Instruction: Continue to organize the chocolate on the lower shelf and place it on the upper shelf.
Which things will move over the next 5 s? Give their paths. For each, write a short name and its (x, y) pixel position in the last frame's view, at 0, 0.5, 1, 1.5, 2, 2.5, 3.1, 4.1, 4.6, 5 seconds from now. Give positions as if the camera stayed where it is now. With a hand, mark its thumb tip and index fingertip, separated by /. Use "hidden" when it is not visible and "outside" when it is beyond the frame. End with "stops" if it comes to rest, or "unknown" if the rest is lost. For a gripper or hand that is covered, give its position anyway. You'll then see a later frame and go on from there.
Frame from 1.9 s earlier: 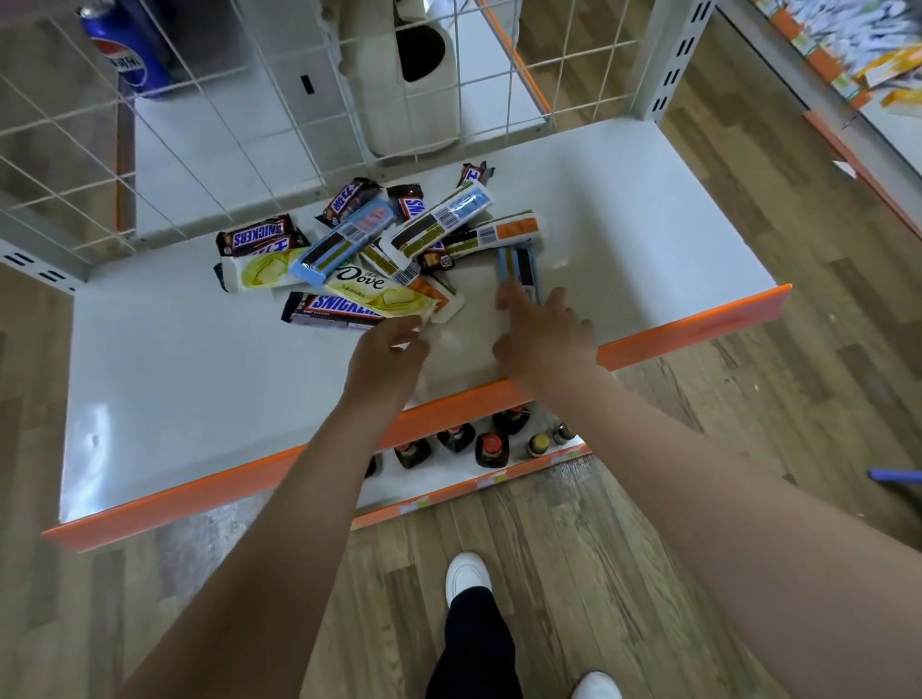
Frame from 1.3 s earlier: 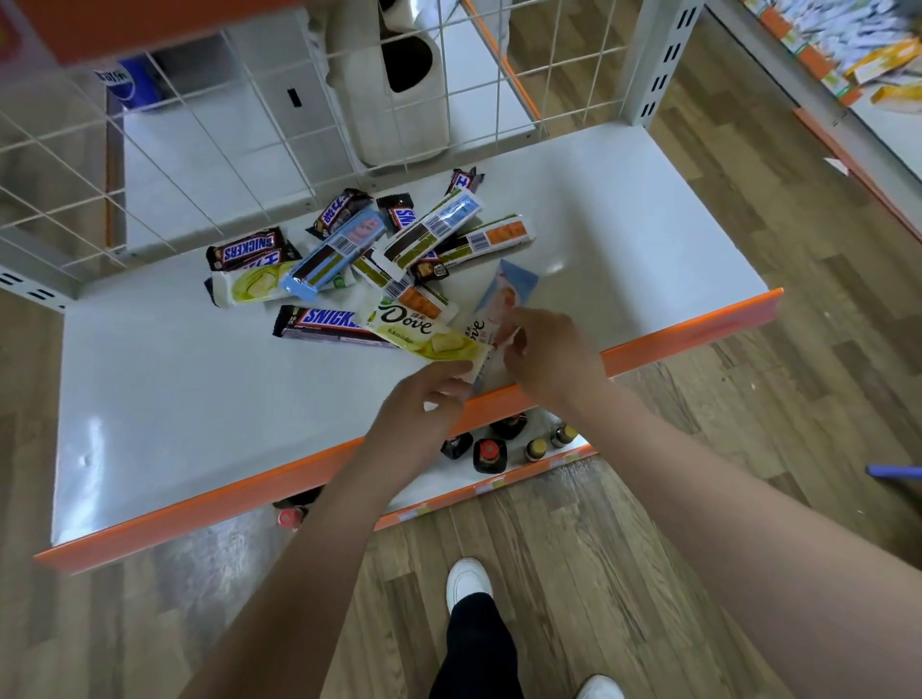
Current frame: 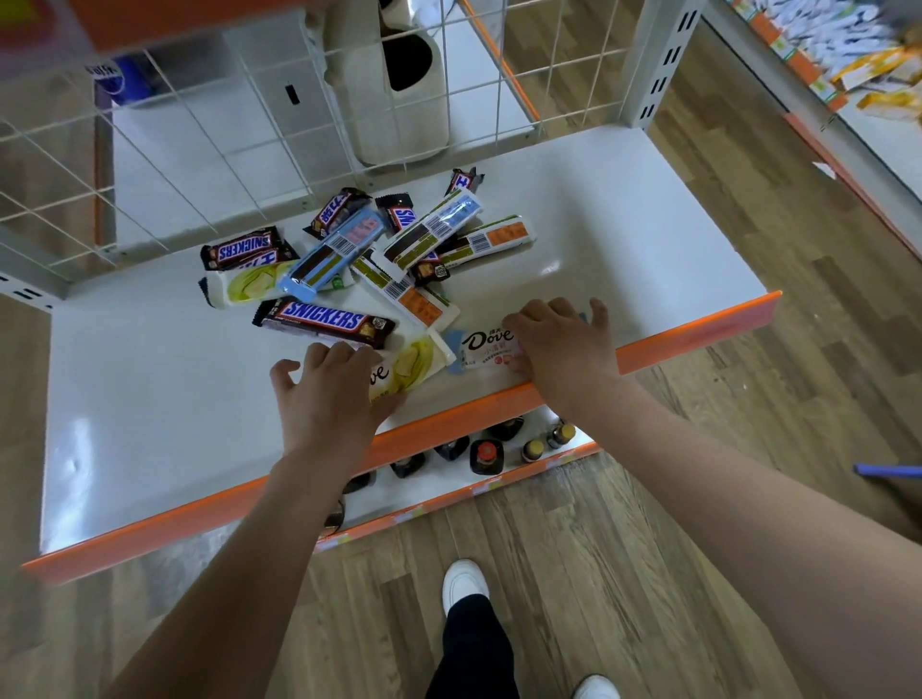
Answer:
yellow Dove chocolate bar: (399, 369) (392, 368) (377, 387) (379, 484) (374, 611) hidden hidden hidden hidden hidden
blue and pink Dove chocolate bar: (497, 346) (495, 339) (494, 342) (518, 398) (545, 450) (573, 421) hidden hidden outside outside
left hand: (398, 379)/(377, 347) (390, 379)/(369, 349) (373, 414)/(344, 384) (386, 522)/(344, 470) outside/(294, 660) unknown
right hand: (517, 350)/(507, 315) (513, 339)/(502, 309) (529, 361)/(520, 329) (558, 440)/(541, 391) (645, 560)/(657, 512) unknown

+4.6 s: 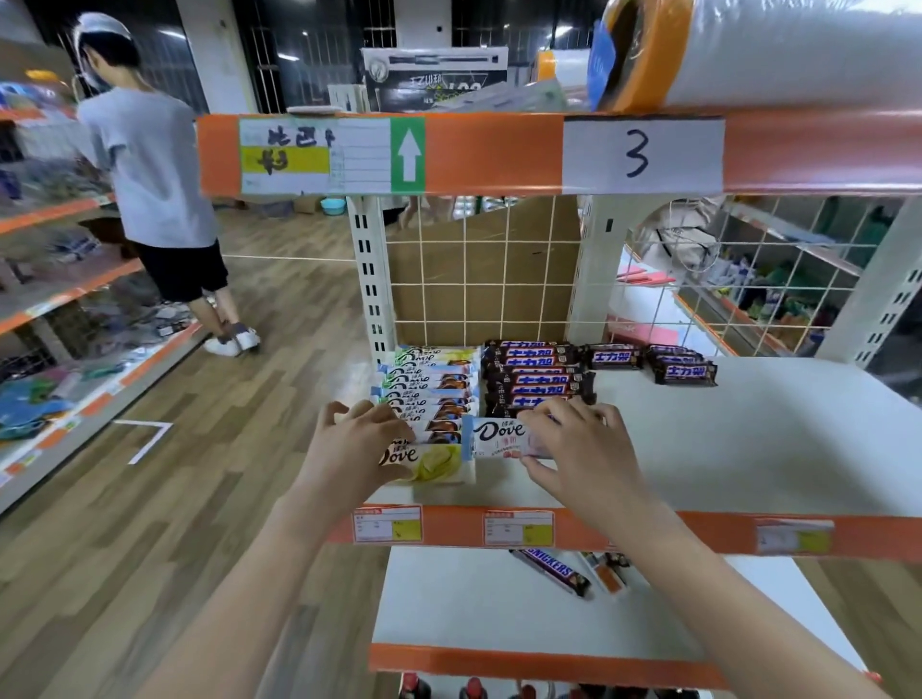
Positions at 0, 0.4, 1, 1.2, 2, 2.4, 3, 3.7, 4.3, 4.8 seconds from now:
blue and pink Dove chocolate bar: (507, 438) (475, 454) (400, 459) (394, 470) (420, 466) (385, 457) stops
left hand: (417, 470)/(416, 434) (408, 475)/(403, 445) (343, 478)/(356, 428) (337, 470)/(347, 429) (391, 471)/(399, 436) (515, 474)/(532, 438) (771, 575)/(770, 523) outside/(769, 689) (655, 662)/(650, 623) (581, 618)/(579, 577)
right hand: (527, 458)/(528, 426) (493, 477)/(493, 445) (417, 476)/(420, 446) (417, 468)/(411, 440) (461, 463)/(462, 433) (613, 485)/(617, 445) (908, 606)/(899, 565) outside (747, 663)/(728, 613) (649, 613)/(649, 586)

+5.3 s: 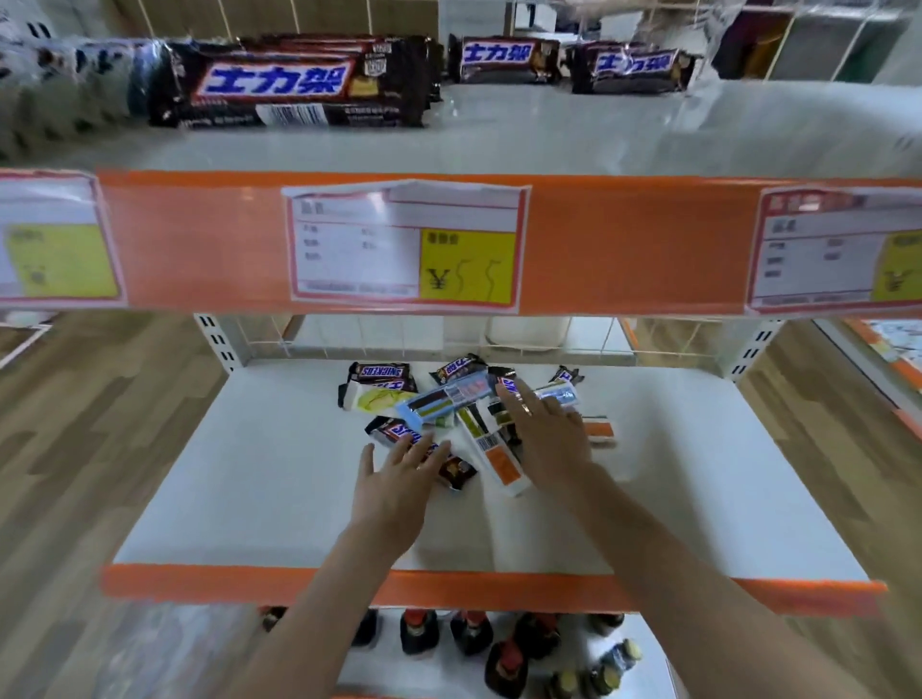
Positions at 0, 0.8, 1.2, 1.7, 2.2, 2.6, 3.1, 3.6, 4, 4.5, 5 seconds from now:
Snickers bar: (421, 453) (459, 512) (451, 512) (450, 517) (462, 509) (465, 511) (479, 575) (438, 489) (367, 211) (357, 56) (336, 65)
white Dove bar with blue and brown swirl: (545, 399) (555, 488) (547, 518) (567, 504) (577, 485) (619, 504) (805, 587) outside outside outside (626, 37)
left hand: (407, 475)/(445, 422) (455, 482)/(460, 466) (454, 524)/(445, 481) (446, 524)/(442, 487) (452, 544)/(446, 503) (444, 571)/(437, 512) outside/(428, 578) unknown
right hand: (515, 436)/(501, 375) (559, 455)/(571, 430) (563, 512)/(526, 475) (554, 518)/(553, 471) (590, 551)/(602, 498) (639, 583)/(653, 505) outside/(848, 565) outside outside (756, 160)/outside (623, 159)/(660, 45)

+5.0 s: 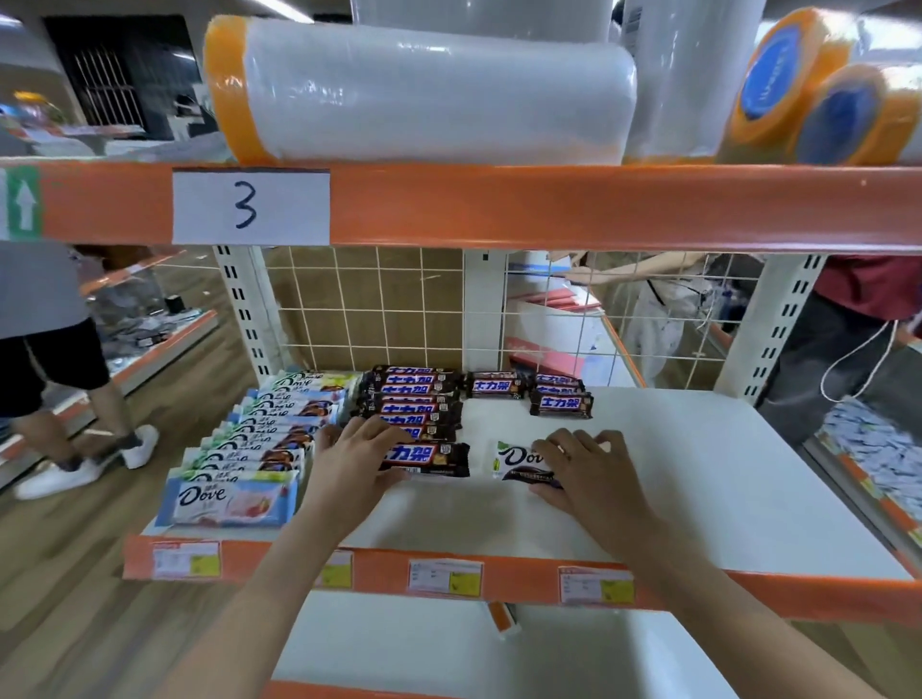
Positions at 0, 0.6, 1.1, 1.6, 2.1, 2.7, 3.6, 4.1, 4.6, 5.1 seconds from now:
Snickers bar: (418, 457) (405, 468) (399, 468) (389, 466) stops
white Dove bar with blue and brown swirl: (530, 463) (513, 460) (509, 463) (478, 487) (372, 487) (252, 490) (219, 511) (232, 497) (241, 496) (231, 492)
left hand: (400, 476)/(403, 440) (395, 469)/(396, 427) (376, 485)/(375, 451) (339, 509)/(339, 467) (250, 508)/(244, 473) (174, 451)/(185, 441) (181, 470)/(188, 456) (204, 448)/(205, 438) (192, 454)/(192, 446) (324, 556)/(333, 544)
right hand: (537, 494)/(548, 453) (517, 487)/(529, 448) (515, 491)/(527, 451) (485, 523)/(499, 477) (374, 522)/(387, 478) (246, 517)/(261, 474) (221, 533)/(228, 500) (226, 520)/(236, 491) (274, 514)/(281, 480) (485, 619)/(479, 583)

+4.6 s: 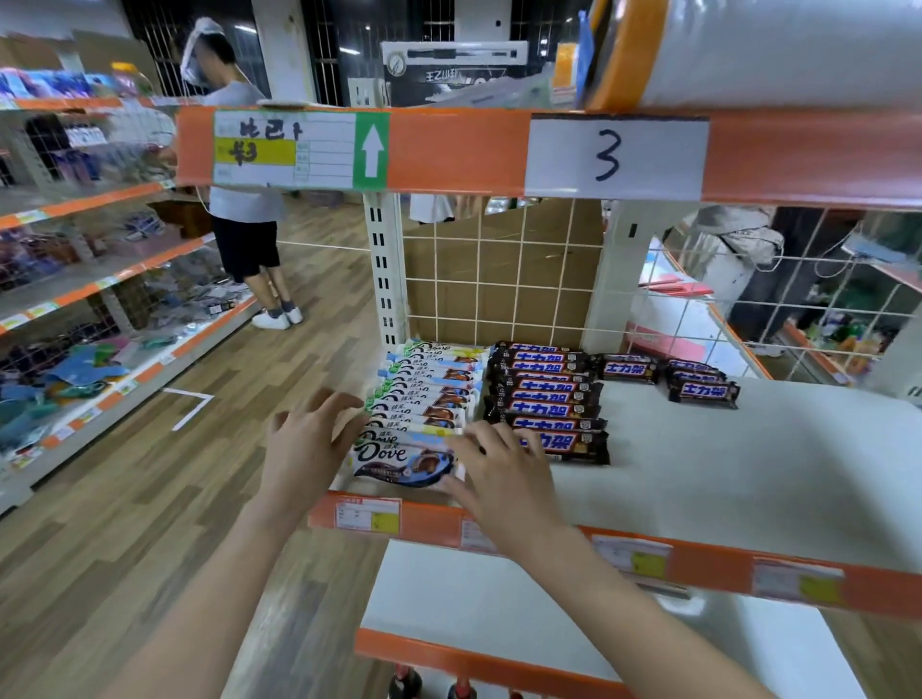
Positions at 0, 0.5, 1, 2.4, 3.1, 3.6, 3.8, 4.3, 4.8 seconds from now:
white Dove bar with orange and brown swirl: (614, 596) (614, 596) (614, 596) (614, 596) (614, 596) (601, 581) (597, 576) (603, 598) (592, 608)
Snickers bar: hidden hidden (627, 565) (627, 565) (627, 565) (620, 563) (621, 576) (639, 604) (636, 614)
left hand: (366, 415)/(359, 408) (547, 524)/(532, 513) outside outside/(609, 681) (618, 629)/(613, 587) (620, 623)/(605, 589) (619, 604)/(600, 577) (579, 609)/(583, 589) (588, 619)/(571, 597)
right hand: (446, 480)/(452, 447) (697, 603)/(684, 566) outside outside (633, 607)/(622, 567) (612, 590)/(616, 561) (620, 587)/(627, 567) (656, 612)/(658, 602) (635, 616)/(639, 586)

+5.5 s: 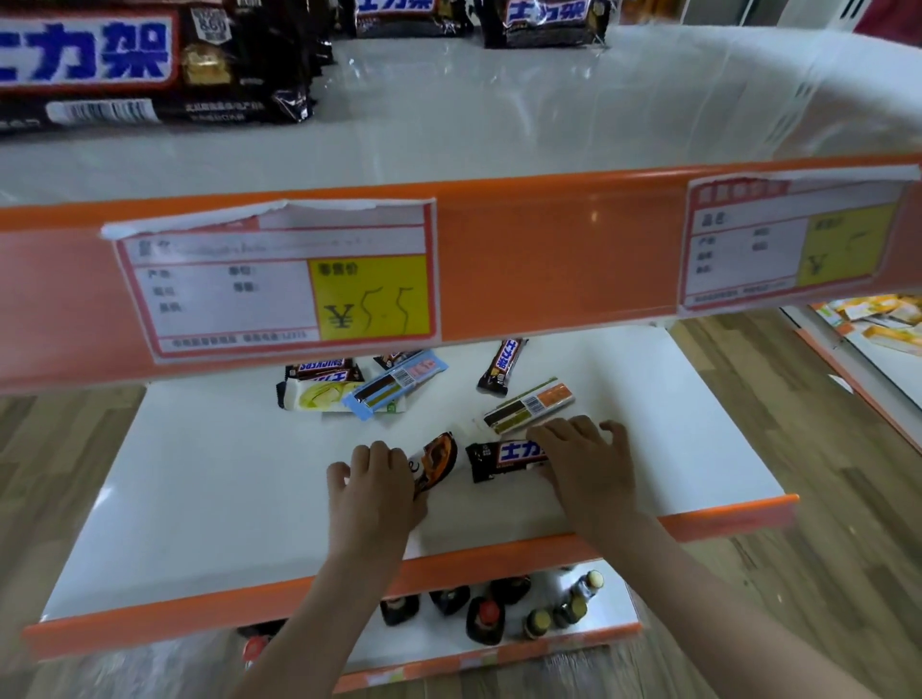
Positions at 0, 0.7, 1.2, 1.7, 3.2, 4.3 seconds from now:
white Dove bar with orange and brown swirl: (428, 466) (429, 512) (473, 610) hidden hidden hidden
Snickers bar: (516, 457) (573, 490) (716, 571) outside outside outside
left hand: (417, 519)/(391, 490) (393, 571)/(366, 534) (400, 689)/(340, 588) outside outside outside
right hand: (544, 501)/(536, 452) (617, 506)/(620, 468) (742, 587)/(755, 526) outside (235, 191)/outside outside

